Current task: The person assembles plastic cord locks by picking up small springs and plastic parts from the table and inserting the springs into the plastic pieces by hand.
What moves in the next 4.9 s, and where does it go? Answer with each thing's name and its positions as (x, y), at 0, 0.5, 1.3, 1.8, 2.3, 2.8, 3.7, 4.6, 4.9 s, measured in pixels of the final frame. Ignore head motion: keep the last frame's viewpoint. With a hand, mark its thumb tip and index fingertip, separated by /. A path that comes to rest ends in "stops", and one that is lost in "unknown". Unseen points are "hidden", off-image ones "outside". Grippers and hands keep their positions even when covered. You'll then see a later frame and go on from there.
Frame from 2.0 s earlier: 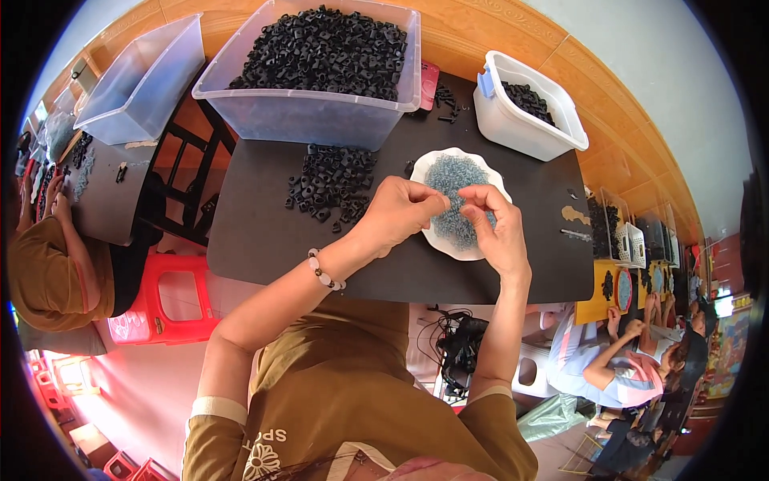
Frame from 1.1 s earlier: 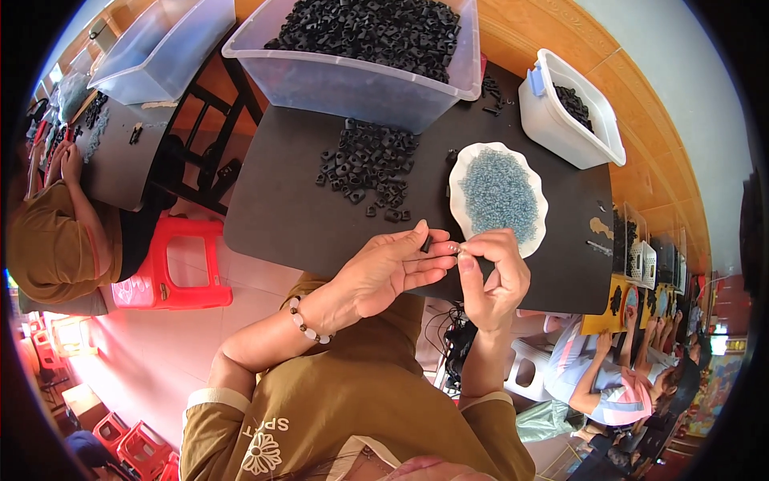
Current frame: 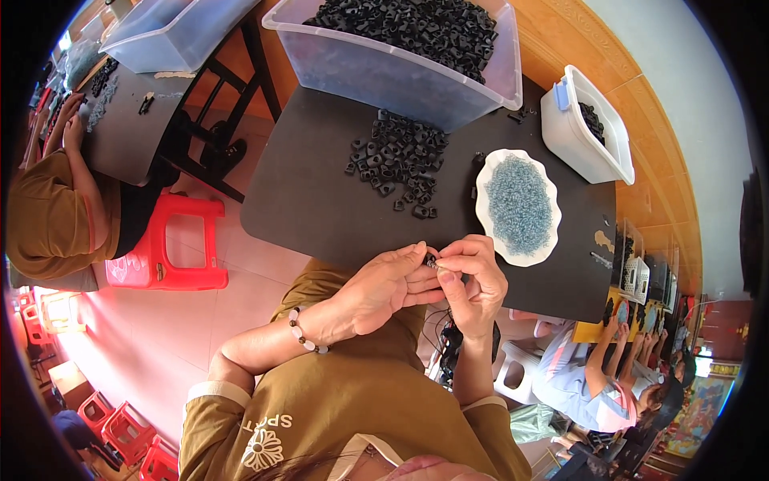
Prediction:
black plastic cord lock plunger: (430, 260) (424, 257) (420, 266) (423, 263) (408, 265) (391, 258) (383, 262) (388, 262) (390, 264)
left hand: (418, 241)/(437, 257) (411, 239)/(427, 260) (409, 250)/(425, 267) (413, 248)/(430, 264) (395, 262)/(410, 257) (381, 250)/(400, 256) (372, 252)/(394, 257) (376, 251)/(398, 256) (377, 256)/(398, 261)
right hand: (441, 269)/(443, 264) (438, 268)/(441, 264) (422, 271)/(431, 260) (419, 270)/(432, 255) (417, 270)/(430, 251) (486, 229)/(492, 228) (463, 213)/(465, 195) (480, 223)/(491, 218) (443, 199)/(443, 186)

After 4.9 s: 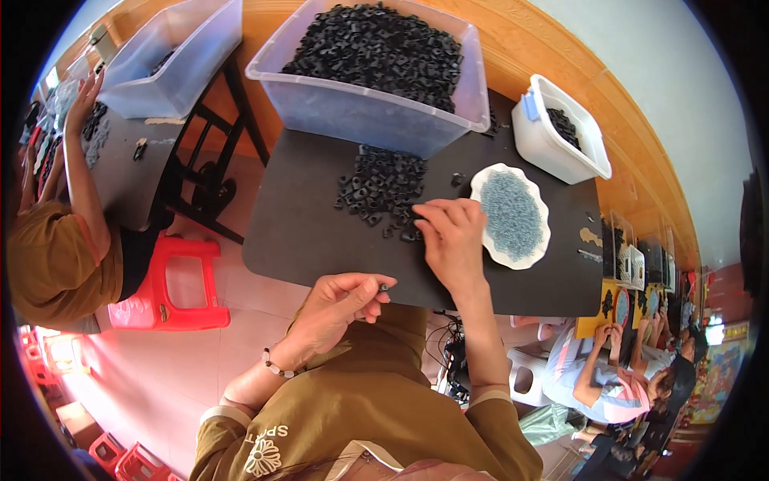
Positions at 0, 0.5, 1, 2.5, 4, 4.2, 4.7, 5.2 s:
black plastic cord lock plunger: (383, 287) (387, 284) (394, 288) hidden (405, 305) (402, 300) (400, 305) (399, 310)
black plastic cord lock housing: hidden (435, 230) (408, 291) hidden (410, 304) (408, 299) (407, 304) (406, 309)
left hand: (370, 282)/(390, 284) (375, 279)/(389, 273) (391, 293)/(397, 275) (393, 315)/(402, 300) (405, 310)/(407, 294) (402, 308)/(403, 289) (394, 312)/(400, 293) (393, 314)/(401, 299)
right hand: (425, 222)/(424, 209) (436, 230)/(434, 225) (414, 292)/(412, 283) (403, 312)/(412, 312) (407, 306)/(416, 304) (411, 303)/(417, 301) (409, 304)/(418, 305) (409, 309)/(417, 311)

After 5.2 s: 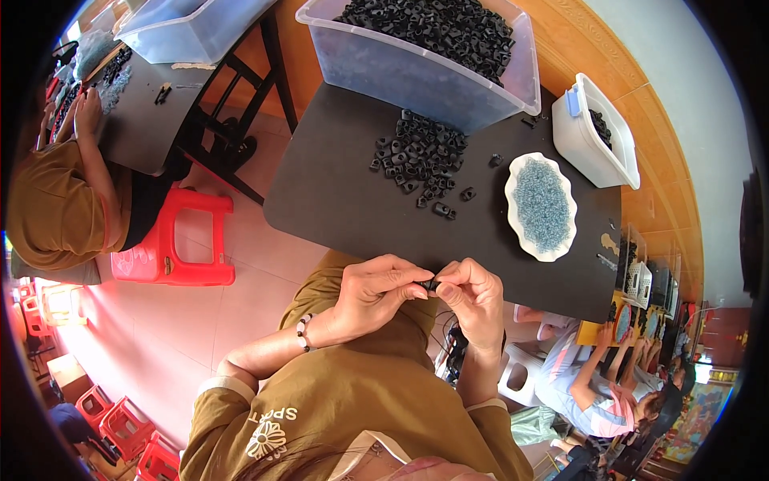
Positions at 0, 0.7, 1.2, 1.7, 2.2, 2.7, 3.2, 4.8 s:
black plastic cord lock plunger: (427, 285) (428, 286) (430, 286) (433, 287) (435, 287) (436, 280) (437, 274) (449, 275)
black plastic cord lock housing: (434, 285) (433, 295) (437, 286) (433, 293) (441, 290) (444, 281) (447, 272) (451, 280)
left hand: (420, 288)/(431, 273) (419, 296)/(435, 285) (427, 294)/(433, 273) (422, 296)/(435, 283) (432, 293)/(443, 276) (448, 306)/(464, 286) (442, 288)/(446, 258) (433, 284)/(440, 264)
right hand: (438, 285)/(444, 288) (432, 294)/(443, 300) (442, 285)/(445, 284) (432, 294)/(440, 296) (446, 290)/(438, 270) (470, 301)/(435, 283) (472, 272)/(441, 262) (457, 267)/(449, 256)

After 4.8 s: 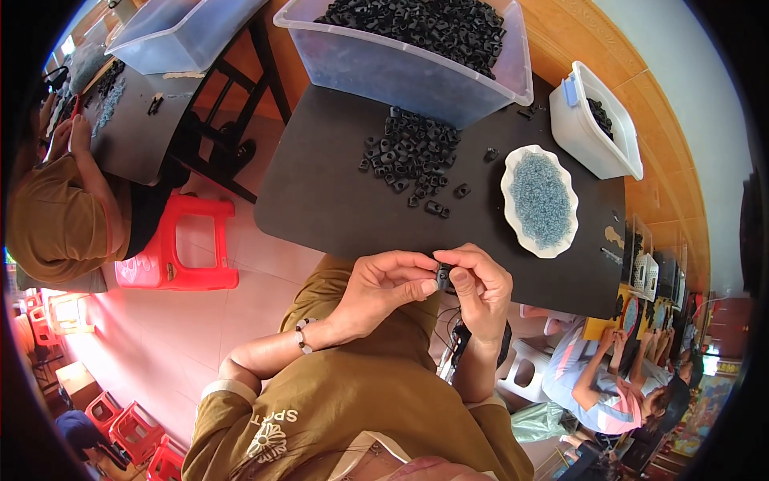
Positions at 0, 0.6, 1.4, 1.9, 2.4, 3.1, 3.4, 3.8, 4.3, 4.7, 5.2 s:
black plastic cord lock plunger: (434, 208) (434, 208) (434, 208) (434, 208) (434, 208) (434, 208) (433, 207) (436, 236) hidden hidden hidden
left hand: (426, 286)/(433, 265) (425, 283)/(436, 264) (425, 280)/(436, 268) (412, 273)/(426, 266) (410, 271)/(423, 267) (398, 266)/(409, 258) (398, 248)/(407, 236) (422, 248)/(429, 222) (413, 263)/(420, 246) (412, 226)/(416, 219) (419, 230)/(422, 228)
right hand: (449, 268)/(441, 257) (450, 268)/(451, 275) (451, 263)/(447, 266) (608, 166)/(598, 161) (524, 184)/(516, 184) (456, 210)/(459, 198) (436, 217)/(442, 204) (441, 243)/(440, 236) (430, 251)/(430, 249) (473, 206)/(475, 197) (548, 194)/(551, 189)

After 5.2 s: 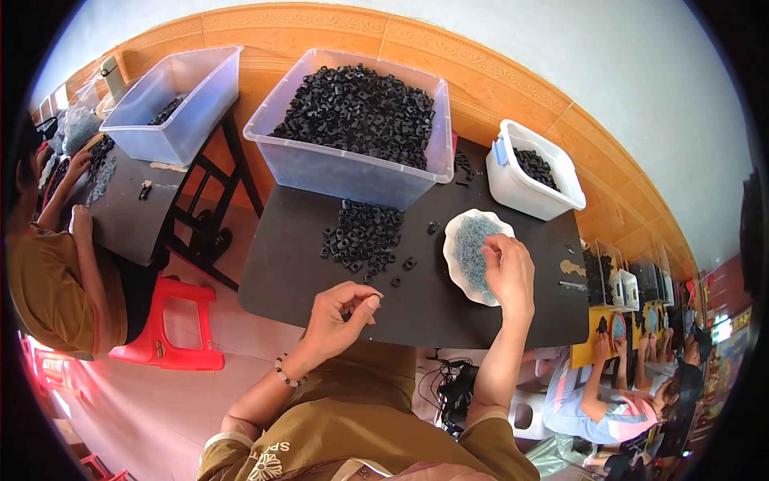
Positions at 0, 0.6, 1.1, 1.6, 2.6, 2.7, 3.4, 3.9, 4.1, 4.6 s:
small metal spring: hidden hidden (484, 249) (474, 260) (389, 323) (389, 323) hidden hidden hidden hidden
left hand: (375, 300)/(378, 298) (369, 300)/(372, 298) (368, 299)/(372, 296) (369, 297)/(372, 290) (385, 320)/(393, 318) (384, 321)/(393, 318) (380, 341)/(389, 333) (372, 341)/(379, 325) stops
right hand: (490, 249)/(491, 244) (473, 268)/(476, 260) (486, 247)/(491, 252) (476, 254)/(473, 264) (387, 321)/(401, 319) (387, 322)/(401, 319) (387, 339)/(392, 326) (396, 280)/(402, 276) (395, 286)/(397, 278) (400, 291)/(400, 282)

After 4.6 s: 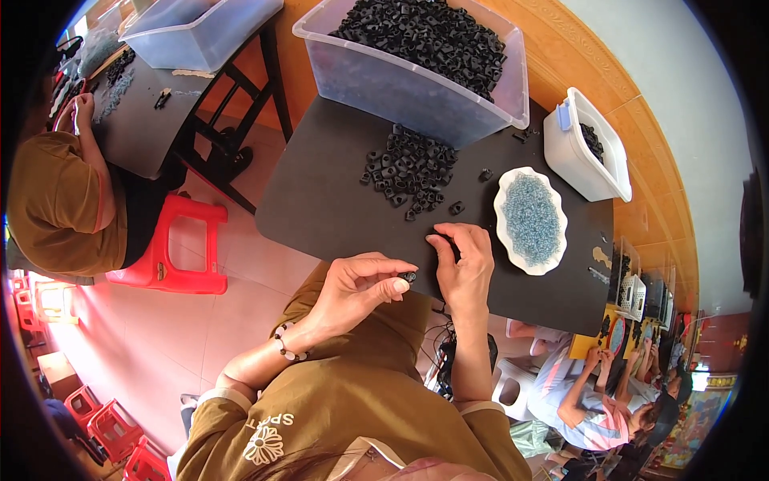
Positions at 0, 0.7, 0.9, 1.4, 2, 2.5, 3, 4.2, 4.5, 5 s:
black plastic cord lock plunger: (407, 277) (420, 288) (423, 293) (421, 293) (419, 297) (417, 298) (417, 299) (418, 304) (424, 298) (425, 304)
black plastic cord lock housing: (435, 231) (445, 289) (436, 296) (434, 295) (431, 298) (428, 299) (426, 300) (427, 304) (433, 298) (435, 303)
left hand: (405, 284)/(414, 269) (419, 297)/(426, 278) (421, 302)/(428, 282) (419, 302)/(426, 283) (418, 306)/(425, 286) (415, 304)/(422, 286) (415, 306)/(422, 289) (414, 312)/(423, 290) (422, 307)/(429, 285) (417, 312)/(434, 293)
right hand: (440, 237)/(443, 227) (449, 292)/(452, 280) (440, 297)/(444, 286) (438, 298)/(443, 289) (434, 300)/(440, 292) (431, 302)/(438, 298) (430, 304)/(438, 300) (433, 304)/(435, 297) (457, 298)/(417, 287) (453, 297)/(412, 296)

